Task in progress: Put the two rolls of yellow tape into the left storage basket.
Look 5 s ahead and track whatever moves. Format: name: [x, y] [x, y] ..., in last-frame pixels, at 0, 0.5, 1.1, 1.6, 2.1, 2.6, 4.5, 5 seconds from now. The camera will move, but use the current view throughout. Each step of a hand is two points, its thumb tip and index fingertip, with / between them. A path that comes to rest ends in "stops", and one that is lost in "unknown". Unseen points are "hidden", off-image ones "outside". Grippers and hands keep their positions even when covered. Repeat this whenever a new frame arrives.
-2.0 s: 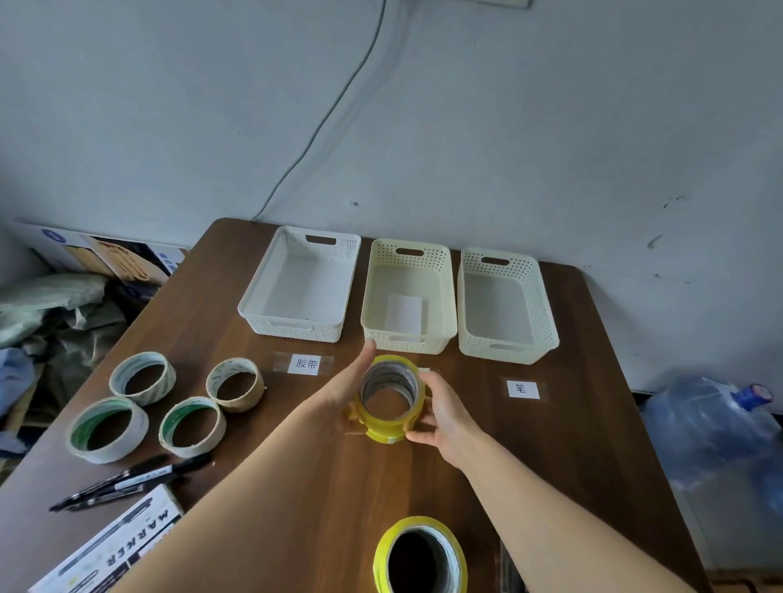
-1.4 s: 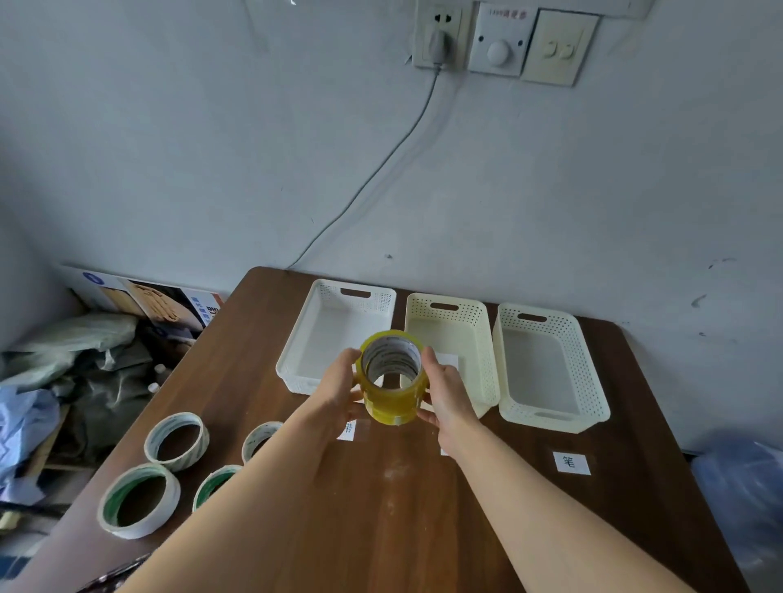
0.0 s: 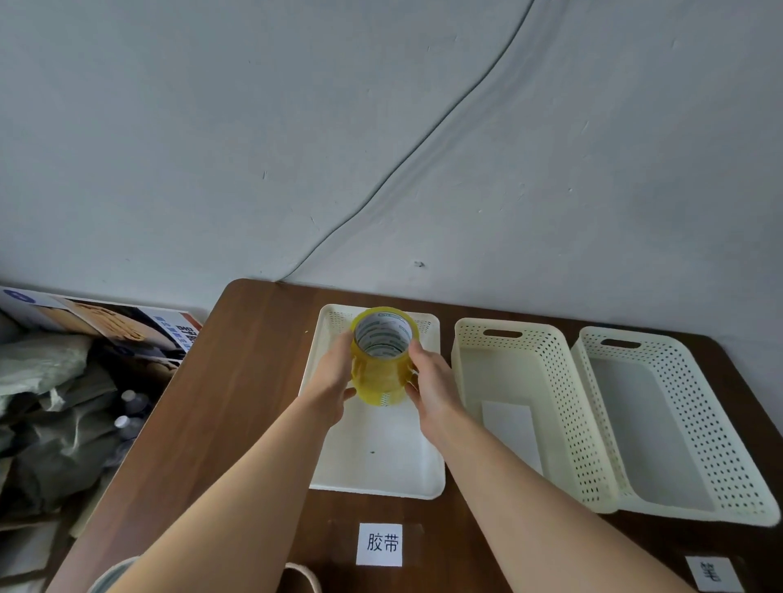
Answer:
yellow tape roll: outside outside outside outside outside outside outside [418, 437]
left hand: [356, 330]/[376, 339] [358, 331]/[381, 334] [356, 336]/[340, 338] [425, 449]/[423, 443] outside outside outside [361, 398]/[354, 397]
right hand: [408, 341]/[404, 352] [410, 340]/[404, 347] [436, 351]/[423, 368] [538, 444]/[494, 462] outside outside outside/[605, 577] [470, 413]/[456, 410]

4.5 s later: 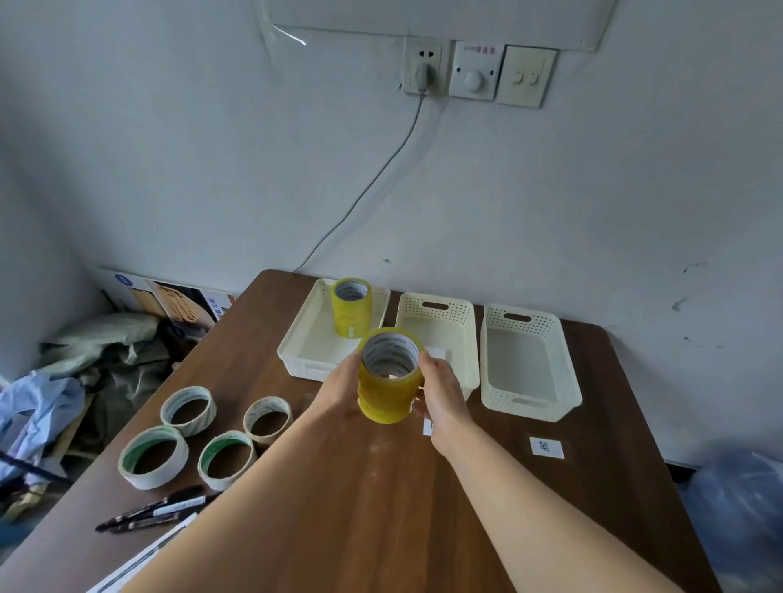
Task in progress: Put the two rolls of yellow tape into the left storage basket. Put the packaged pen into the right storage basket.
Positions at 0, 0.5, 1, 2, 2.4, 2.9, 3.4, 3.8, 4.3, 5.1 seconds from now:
yellow tape roll: [389, 374] [345, 307] [341, 316] [345, 338] stops
clear pack of black pens: outside outside outside outside outside outside outside outside outside [598, 512]
left hand: [363, 352]/[377, 363] [318, 282]/[320, 296] [320, 294]/[323, 310] [329, 324]/[332, 334] [325, 309]/[327, 301] [370, 278]/[381, 276] [505, 382]/[518, 387] [555, 498]/[562, 497] outside/[518, 577] [555, 511]/[554, 464]
right hand: [424, 352]/[417, 359] [369, 295]/[367, 300] [361, 305]/[361, 310] [368, 329]/[368, 331] [371, 319]/[364, 325] [413, 293]/[408, 311] [565, 386]/[552, 396] [622, 502]/[613, 508] outside [609, 515]/[605, 486]

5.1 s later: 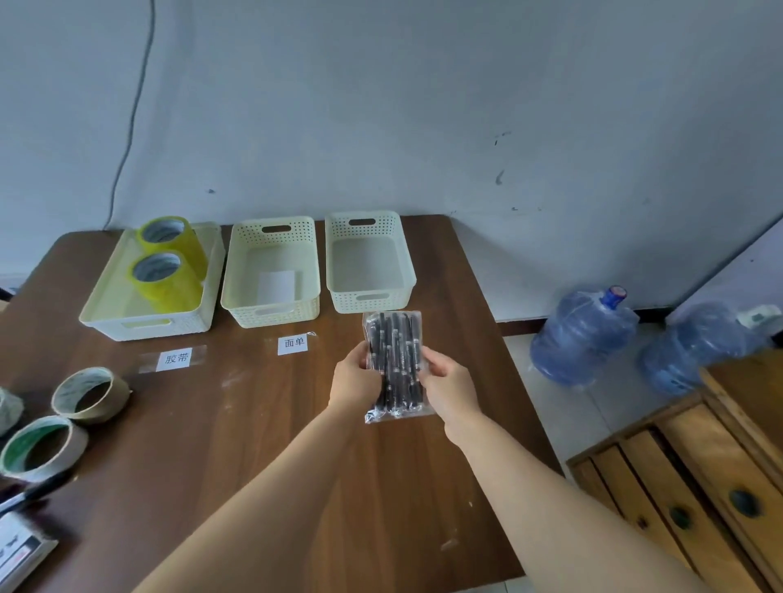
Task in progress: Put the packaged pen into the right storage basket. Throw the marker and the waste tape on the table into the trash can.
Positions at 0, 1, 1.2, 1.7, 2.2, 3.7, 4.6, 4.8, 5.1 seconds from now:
clear pack of black pens: [395, 364] [361, 230] [362, 233] [368, 261] [367, 273] hidden [366, 271] stops
left hand: [375, 378]/[375, 340] [337, 255]/[336, 227] [342, 252]/[344, 228] [356, 271]/[366, 263] [360, 282]/[366, 283] [236, 197]/[242, 188] outside outside outside
right hand: [418, 365]/[417, 344] [386, 235]/[384, 228] [386, 238]/[385, 233] [385, 264]/[384, 262] [385, 279]/[379, 285] [278, 188]/[272, 195] outside outside outside

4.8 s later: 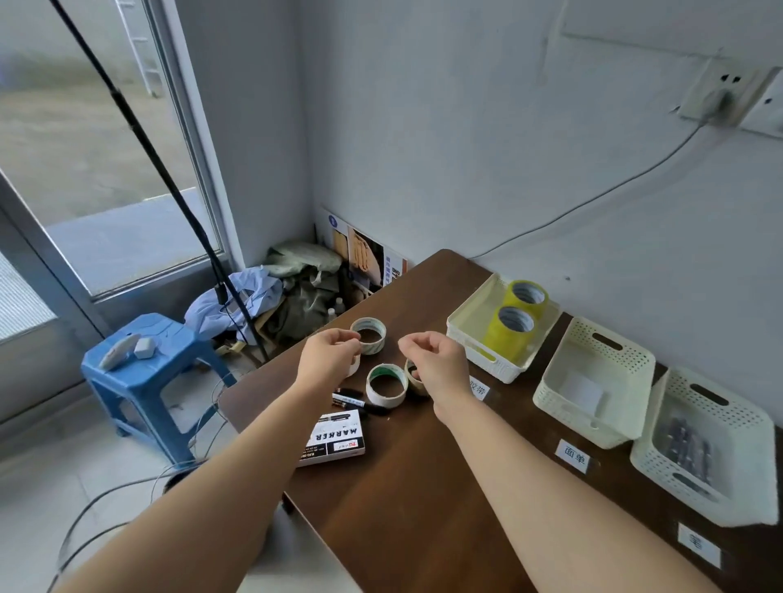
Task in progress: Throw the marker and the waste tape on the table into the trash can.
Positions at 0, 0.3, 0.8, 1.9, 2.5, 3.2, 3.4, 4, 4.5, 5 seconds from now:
white marker box: [330, 438] [330, 438] [330, 442] [176, 431] hidden hidden hidden hidden hidden hidden
black marker pens: [356, 402] [356, 402] [356, 402] [356, 402] [356, 402] [331, 406] [326, 411] [307, 403] [196, 399] hidden
left hand: [354, 346]/[364, 340] [327, 384]/[330, 378] [301, 435]/[283, 423] [132, 417]/[121, 420] [208, 358]/[211, 358] [315, 408]/[328, 385] [311, 409]/[322, 396] [289, 408]/[289, 407] [193, 408]/[196, 413] [141, 446]/[154, 436]
right hand: [402, 338]/[401, 342] [366, 366]/[365, 367] [352, 421]/[353, 413] [186, 416]/[186, 401] [262, 362]/[260, 355] [336, 416]/[341, 394] [333, 414]/[335, 406] [313, 406]/[319, 400] [211, 386]/[206, 401] [194, 410]/[184, 417]

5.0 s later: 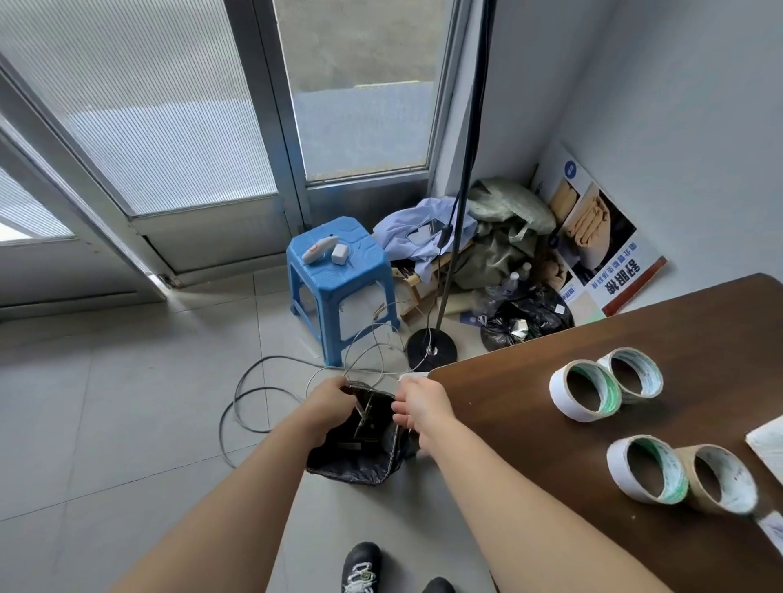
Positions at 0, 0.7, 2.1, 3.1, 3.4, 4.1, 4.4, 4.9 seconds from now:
white tape core with green lining: [585, 390] [585, 390] [400, 356] hidden hidden hidden hidden hidden
white patterned tape core: [631, 374] [631, 374] [442, 340] hidden hidden hidden hidden hidden
white tape core with green lining: [647, 470] [647, 470] [647, 470] [647, 470] [647, 470] [596, 431] [515, 365] [380, 375]
brown tape core: [716, 479] [716, 479] [716, 479] [716, 479] [716, 479] [653, 436] [572, 372] [420, 373]
left hand: [348, 398]/[359, 390] [538, 366]/[548, 347] [390, 348]/[393, 356] [501, 352]/[510, 347] [620, 427]/[632, 419] [576, 437]/[578, 437] [511, 367]/[509, 371] [371, 360]/[370, 369]
right hand: [405, 383]/[394, 386] [591, 355]/[577, 357] [449, 348]/[441, 345] [534, 355]/[526, 353] [682, 430]/[672, 424] [655, 451]/[649, 445] [575, 387]/[570, 384] [422, 369]/[416, 371]

